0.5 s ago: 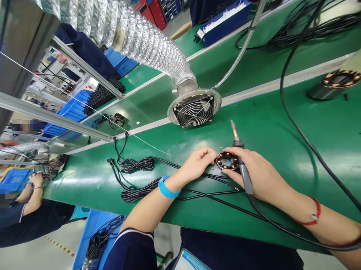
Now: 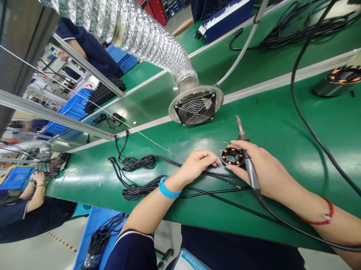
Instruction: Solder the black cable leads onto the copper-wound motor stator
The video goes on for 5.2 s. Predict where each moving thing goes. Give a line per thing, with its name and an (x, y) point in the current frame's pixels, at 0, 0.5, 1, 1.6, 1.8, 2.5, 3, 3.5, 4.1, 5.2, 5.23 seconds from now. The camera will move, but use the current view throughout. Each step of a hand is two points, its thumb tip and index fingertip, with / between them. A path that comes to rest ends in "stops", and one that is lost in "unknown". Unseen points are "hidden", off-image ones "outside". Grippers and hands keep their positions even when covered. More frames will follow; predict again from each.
copper-wound motor stator: (232, 157) (243, 152) (238, 149) (239, 150) (239, 150) (239, 151) (239, 150) (239, 150) (239, 150) (235, 151) (235, 151)
soldering iron: (249, 161) (266, 155) (272, 169) (252, 166) (249, 163) (280, 163) (286, 175) (279, 173) (278, 172) (247, 152) (247, 152)
left hand: (218, 157)/(219, 164) (222, 179)/(224, 175) (214, 163)/(215, 169) (212, 154)/(205, 155) (220, 160)/(213, 155) (220, 148)/(218, 151) (222, 145)/(221, 150) stops
right hand: (228, 162)/(229, 144) (250, 156)/(239, 136) (239, 161)/(239, 143) (223, 161)/(227, 144) (222, 162)/(228, 143) (247, 150)/(247, 131) (263, 165)/(260, 157) (256, 165)/(253, 157) (254, 164)/(254, 156) (232, 150)/(230, 134) (232, 150)/(229, 134)

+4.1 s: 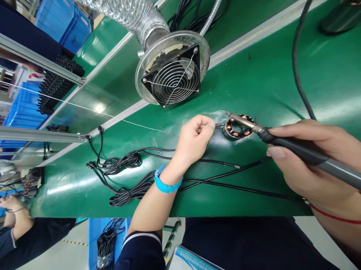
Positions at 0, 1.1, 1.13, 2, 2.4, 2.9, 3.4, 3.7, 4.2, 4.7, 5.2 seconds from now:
black bundled power cable: (130, 160) (125, 164) (125, 165) (125, 165) (126, 165) (129, 163) (131, 162) stops
copper-wound motor stator: (239, 127) (233, 130) (233, 130) (232, 133) (233, 129) (240, 128) stops
soldering iron: (302, 151) (250, 128) (249, 128) (257, 129) (256, 123) (311, 168) (305, 168) (302, 170) (300, 168) (301, 141) (269, 130)
right hand: (262, 143)/(264, 133) (229, 128)/(224, 107) (228, 129)/(223, 107) (230, 131)/(224, 106) (232, 122)/(228, 98) (270, 152)/(267, 151) (268, 151)/(264, 150) (258, 154)/(253, 152) (261, 153)/(258, 149) (256, 129)/(246, 100) (238, 132)/(243, 103)

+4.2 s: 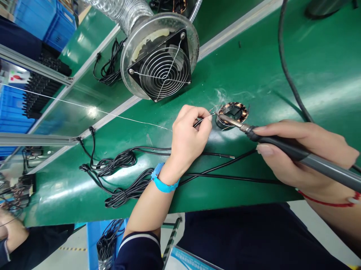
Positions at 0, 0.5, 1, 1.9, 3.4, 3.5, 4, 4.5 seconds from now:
soldering iron: (293, 150) (293, 120) (261, 114) (253, 120) (273, 119) (292, 137) (301, 162) (299, 163)
left hand: (205, 117)/(209, 122) (204, 117)/(210, 122) (204, 116)/(210, 121) (217, 120)/(219, 122) (204, 121)/(208, 125) stops
right hand: (254, 139)/(251, 135) (247, 113)/(236, 83) (231, 120)/(233, 88) (224, 122)/(226, 92) (240, 118)/(237, 87) (251, 126)/(253, 98) (260, 147)/(260, 140) (262, 151)/(257, 142)

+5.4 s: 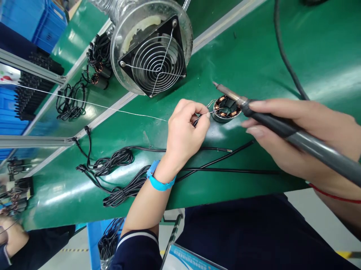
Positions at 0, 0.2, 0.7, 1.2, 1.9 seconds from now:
copper-wound motor stator: (226, 109) (227, 108) (226, 109) (226, 108) (227, 118)
soldering iron: (288, 131) (287, 104) (251, 104) (248, 100) (243, 111)
left hand: (200, 114)/(206, 118) (201, 114)/(206, 118) (201, 112)/(206, 116) (209, 117)/(204, 115) (209, 113)/(208, 122)
right hand: (251, 122)/(241, 107) (239, 102)/(225, 79) (223, 107)/(216, 81) (229, 112)/(215, 80) (223, 115)/(209, 100)

